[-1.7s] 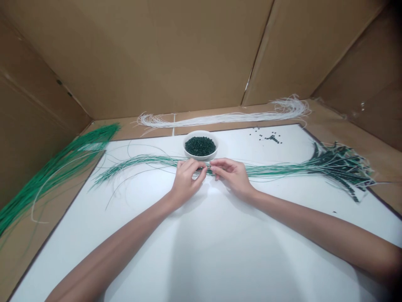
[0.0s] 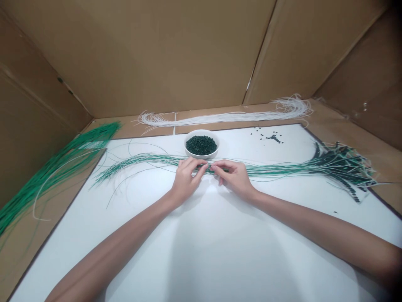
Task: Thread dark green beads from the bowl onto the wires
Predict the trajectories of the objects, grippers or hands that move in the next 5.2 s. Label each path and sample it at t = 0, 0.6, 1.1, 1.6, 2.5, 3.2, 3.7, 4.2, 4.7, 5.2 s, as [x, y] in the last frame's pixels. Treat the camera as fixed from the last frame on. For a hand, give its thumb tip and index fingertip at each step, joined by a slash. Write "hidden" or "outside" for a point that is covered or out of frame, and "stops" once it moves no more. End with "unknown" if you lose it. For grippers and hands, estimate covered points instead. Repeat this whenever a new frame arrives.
thin wire strand with dark green beads: [209, 165] [210, 169] [212, 170] [213, 169] [210, 169] [210, 160] [210, 145] [207, 143] [206, 144] [205, 149]
left hand: [207, 167]/[208, 167] [209, 170]/[211, 168] [210, 172]/[212, 170] [210, 172]/[211, 169] [208, 171]/[210, 172] [208, 172]/[208, 163] [190, 158]/[194, 146] [177, 151]/[180, 148] [182, 148]/[184, 150] [187, 154]/[189, 154]
right hand: [214, 168]/[212, 168] [215, 170]/[212, 171] [216, 172]/[212, 173] [218, 172]/[214, 174] [215, 170]/[212, 171] [223, 159]/[222, 163] [237, 141]/[236, 144] [236, 141]/[235, 144] [235, 143]/[233, 146] [233, 145]/[231, 147]

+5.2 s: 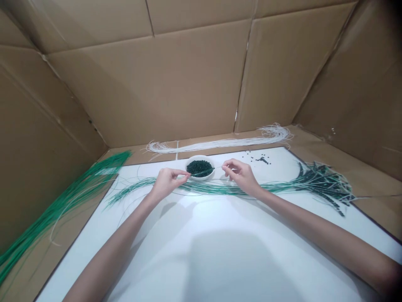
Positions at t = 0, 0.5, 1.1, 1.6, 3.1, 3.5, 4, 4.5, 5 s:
thin wire strand with dark green beads: [202, 172] [203, 174] [203, 176] [203, 172] [204, 178] stops
left hand: [187, 176]/[189, 177] [189, 180]/[195, 176] [195, 180]/[194, 180] [193, 178]/[192, 177] [195, 184]/[197, 182] [194, 186]/[202, 177] [200, 184]/[202, 179] [202, 184]/[203, 182] [201, 184]/[202, 184]
right hand: [224, 168]/[224, 170] [225, 167]/[224, 169] [224, 169]/[223, 170] [224, 168]/[223, 170] [221, 173]/[221, 176] [221, 174]/[220, 177] stops

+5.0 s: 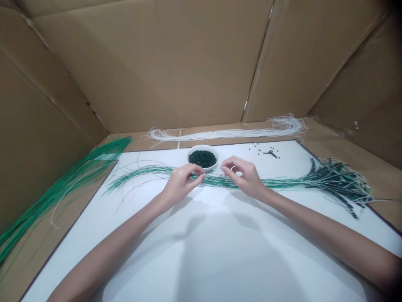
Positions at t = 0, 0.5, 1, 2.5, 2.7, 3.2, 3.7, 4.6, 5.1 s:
left hand: [203, 176]/[204, 176] [207, 180]/[208, 180] [205, 180]/[205, 183] [206, 167]/[206, 168] [205, 168]/[207, 171] [204, 164]/[207, 170] [210, 168]/[207, 170] [211, 166]/[212, 168] [211, 165]/[212, 168]
right hand: [224, 169]/[223, 172] [221, 175]/[219, 178] [221, 172]/[218, 176] [208, 166]/[204, 166] [208, 169]/[204, 168] [214, 175]/[199, 164] [214, 166]/[211, 166] [217, 162]/[216, 166] [220, 166]/[214, 162]

